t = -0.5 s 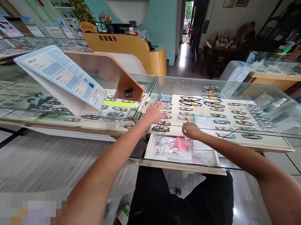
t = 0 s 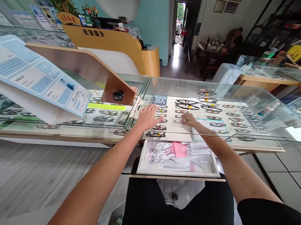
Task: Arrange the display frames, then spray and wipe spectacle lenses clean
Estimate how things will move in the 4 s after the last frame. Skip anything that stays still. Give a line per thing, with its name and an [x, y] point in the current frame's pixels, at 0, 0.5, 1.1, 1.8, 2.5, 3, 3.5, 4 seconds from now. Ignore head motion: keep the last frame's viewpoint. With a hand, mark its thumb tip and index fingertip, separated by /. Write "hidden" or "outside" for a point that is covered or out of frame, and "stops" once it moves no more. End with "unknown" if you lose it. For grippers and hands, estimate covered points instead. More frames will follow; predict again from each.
thin brown glasses with tag: [180, 120] [182, 117] [185, 157] [184, 92] [185, 93] stops
right hand: [182, 122]/[182, 121] [177, 122]/[178, 118] [194, 162]/[192, 163] [187, 96]/[186, 96] [187, 98]/[185, 91] [187, 99]/[184, 92] [179, 97]/[178, 93] [181, 137]/[180, 133]

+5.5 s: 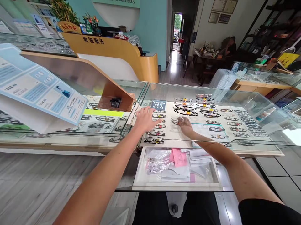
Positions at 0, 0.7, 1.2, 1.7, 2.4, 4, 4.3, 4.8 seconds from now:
dark glasses with red tag: [178, 121] [184, 109] [182, 93] [182, 94] stops
thin glasses with yellow tag: hidden hidden hidden hidden hidden hidden [175, 131] [182, 123]
right hand: [177, 128]/[175, 124] [191, 111]/[181, 109] [183, 95]/[183, 95] unknown

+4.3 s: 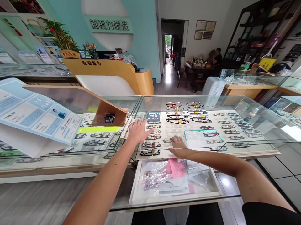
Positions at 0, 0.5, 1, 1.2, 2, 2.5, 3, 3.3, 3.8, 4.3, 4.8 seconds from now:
thin glasses with yellow tag: [170, 140] [168, 132] [173, 99] stops
left hand: [154, 127]/[147, 120] [154, 127]/[147, 119] [154, 127]/[147, 120] [154, 128]/[147, 120] [155, 127]/[147, 119] [153, 127]/[148, 119] [146, 130]/[147, 132] [145, 132]/[146, 135] [118, 134]/[104, 134] [118, 132]/[104, 130] [118, 132]/[105, 129]
right hand: [168, 149]/[170, 142] [172, 145]/[166, 138] [172, 97]/[175, 102] [170, 97]/[173, 101] [177, 134]/[188, 138] [217, 126]/[221, 126] [216, 124]/[223, 122] [219, 125]/[223, 122] [223, 126]/[225, 123] [153, 169]/[157, 170] [149, 152]/[152, 151]

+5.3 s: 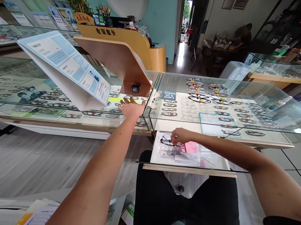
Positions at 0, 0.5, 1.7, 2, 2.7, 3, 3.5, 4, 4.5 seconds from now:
thick black-framed glasses: [169, 141] [173, 101] [172, 94] [173, 93] [176, 94] stops
thin metal glasses with red tag: [169, 114] [169, 114] [169, 114] [169, 114] [169, 114] [169, 114] [168, 112] [170, 118] [172, 126]
right hand: [172, 142]/[172, 142] [177, 104]/[177, 105] [174, 95]/[175, 95] [176, 95]/[177, 95] [161, 139]/[168, 142] [171, 116]/[171, 116] [169, 114]/[167, 111] unknown

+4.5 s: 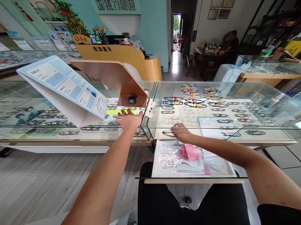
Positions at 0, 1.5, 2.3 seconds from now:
thin metal glasses with red tag: [171, 133] [170, 91] [169, 93]
right hand: [173, 133]/[172, 133] [171, 92]/[172, 93] [170, 93]/[172, 94]

